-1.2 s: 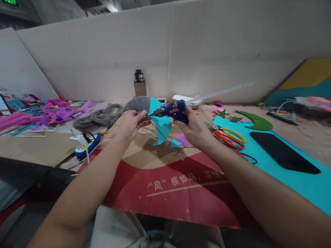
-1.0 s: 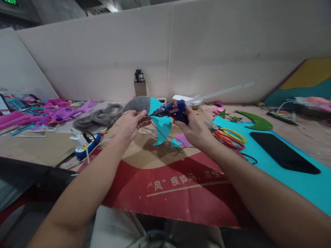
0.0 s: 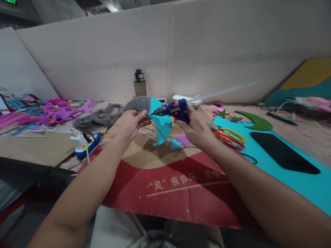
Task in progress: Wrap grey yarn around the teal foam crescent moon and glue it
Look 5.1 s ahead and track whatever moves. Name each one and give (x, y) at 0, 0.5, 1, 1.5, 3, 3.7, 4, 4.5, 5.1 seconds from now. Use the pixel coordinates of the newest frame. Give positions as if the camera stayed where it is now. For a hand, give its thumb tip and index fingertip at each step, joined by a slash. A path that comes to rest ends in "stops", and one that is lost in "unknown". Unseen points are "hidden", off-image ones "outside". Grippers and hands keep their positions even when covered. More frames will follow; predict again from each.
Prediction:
blue hot glue gun: (176, 109) (176, 109) (176, 109) (177, 109) (178, 107) (180, 107) (181, 106) (182, 105) (183, 104)
right hand: (177, 120)/(175, 105) (177, 120)/(175, 105) (176, 121)/(174, 105) (177, 120)/(174, 104) (178, 118)/(175, 100) (180, 116)/(177, 104) stops

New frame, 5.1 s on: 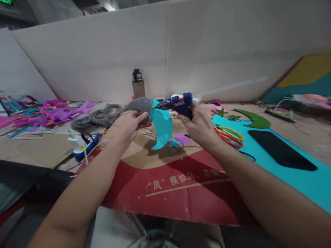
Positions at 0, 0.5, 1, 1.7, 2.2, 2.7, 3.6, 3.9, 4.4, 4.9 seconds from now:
teal foam crescent moon partly wrapped in grey yarn: (155, 112) (155, 112) (156, 112) (156, 112) (157, 111) (158, 112) (157, 113) (155, 111) (146, 109) (155, 112)
blue hot glue gun: (180, 103) (182, 103) (183, 102) (185, 101) (186, 100) (187, 99) (184, 108) (176, 121) (182, 124) (182, 124)
left hand: (149, 113)/(146, 115) (150, 113)/(147, 115) (150, 114)/(149, 115) (150, 114)/(149, 115) (152, 115)/(150, 116) (152, 115)/(150, 116) (152, 115)/(149, 116) (149, 113)/(147, 115) (140, 109)/(138, 111) (149, 114)/(147, 116)
right hand: (180, 114)/(178, 101) (180, 113)/(180, 100) (181, 113)/(182, 101) (183, 112)/(183, 97) (184, 111)/(184, 97) (184, 111)/(185, 98) (180, 116)/(182, 114) (174, 117)/(175, 116) (163, 129)/(166, 129) (174, 116)/(175, 122)

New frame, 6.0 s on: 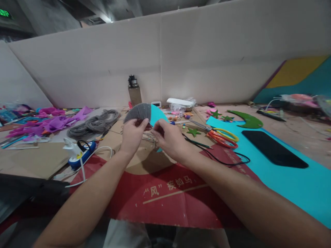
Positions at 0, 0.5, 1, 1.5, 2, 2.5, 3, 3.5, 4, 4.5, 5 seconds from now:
teal foam crescent moon partly wrapped in grey yarn: (153, 114) (158, 123) (161, 129) (161, 130) (163, 132) (162, 134) (166, 135) (165, 136) (160, 138) (155, 136) (156, 137)
left hand: (149, 119)/(149, 123) (154, 124)/(152, 128) (159, 128)/(157, 131) (159, 129)/(157, 132) (158, 130)/(158, 132) (158, 130)/(159, 131) (163, 134)/(162, 131) (164, 138)/(163, 131) (157, 138)/(160, 129) (151, 138)/(156, 133) (154, 139)/(158, 133)
right hand: (154, 132)/(154, 132) (162, 127)/(164, 129) (166, 125)/(167, 126) (172, 119)/(171, 120) (171, 118)/(171, 120) (169, 121)/(175, 128) (170, 122)/(174, 128) (169, 123)/(173, 130) (168, 126)/(175, 131) (165, 125)/(169, 131) (162, 130)/(167, 134)

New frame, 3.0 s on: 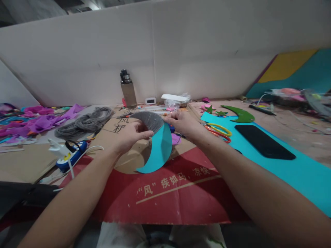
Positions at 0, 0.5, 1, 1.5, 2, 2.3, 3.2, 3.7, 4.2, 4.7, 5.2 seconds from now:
teal foam crescent moon partly wrapped in grey yarn: (159, 133) (158, 134) (152, 136) (148, 134) (148, 135) (149, 134) (155, 131) (153, 131) (157, 125) stops
left hand: (155, 132)/(154, 129) (156, 136)/(156, 128) (148, 137)/(152, 127) (144, 136)/(148, 131) (147, 138)/(151, 131) (146, 138)/(152, 131) (144, 124)/(151, 123) (149, 131)/(149, 125) (139, 120)/(143, 116) (138, 122)/(135, 126) (135, 118)/(131, 125)
right hand: (163, 119)/(167, 125) (162, 120)/(166, 127) (160, 123)/(167, 128) (157, 122)/(162, 128) (154, 127)/(160, 132) (154, 129)/(156, 134) (154, 127)/(157, 132) (155, 126)/(152, 128) (158, 120)/(159, 123) (160, 119)/(163, 123) (158, 120)/(163, 124)

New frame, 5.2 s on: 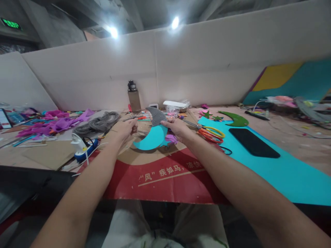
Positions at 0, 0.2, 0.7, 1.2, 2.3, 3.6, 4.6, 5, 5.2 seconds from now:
teal foam crescent moon partly wrapped in grey yarn: (159, 127) (159, 126) (158, 128) (157, 129) (153, 132) (152, 130) (153, 125) (154, 129) (155, 131)
left hand: (139, 119)/(136, 125) (141, 122)/(139, 125) (142, 126)/(140, 125) (141, 118)/(144, 126) (152, 131)/(153, 130) (151, 123)/(148, 129) (149, 122)/(149, 125) (153, 125)/(152, 126) (154, 128)/(153, 126)
right hand: (159, 121)/(163, 125) (158, 122)/(162, 125) (158, 122)/(161, 125) (157, 124)/(159, 126) (152, 128)/(151, 127) (156, 123)/(160, 120) (170, 117)/(169, 117) (158, 127)/(159, 123) (158, 128)/(159, 123)

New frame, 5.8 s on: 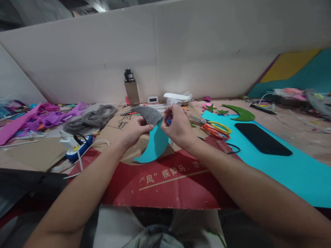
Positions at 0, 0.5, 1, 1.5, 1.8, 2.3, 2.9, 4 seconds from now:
teal foam crescent moon partly wrapped in grey yarn: (157, 127) (155, 126) (156, 124) (155, 127) (154, 127) (155, 128) (156, 118) (158, 114)
left hand: (156, 127)/(152, 125) (153, 127)/(154, 120) (154, 121)/(155, 119) (156, 129)/(155, 123) (155, 127)/(154, 121) (156, 129)/(155, 117) (152, 115)/(158, 118) (155, 118)/(155, 115)
right hand: (167, 120)/(165, 113) (159, 116)/(162, 123) (159, 116)/(166, 122) (158, 119)/(164, 125) (157, 118)/(159, 125) (154, 122)/(156, 126) (161, 120)/(160, 121) (158, 118)/(159, 123)

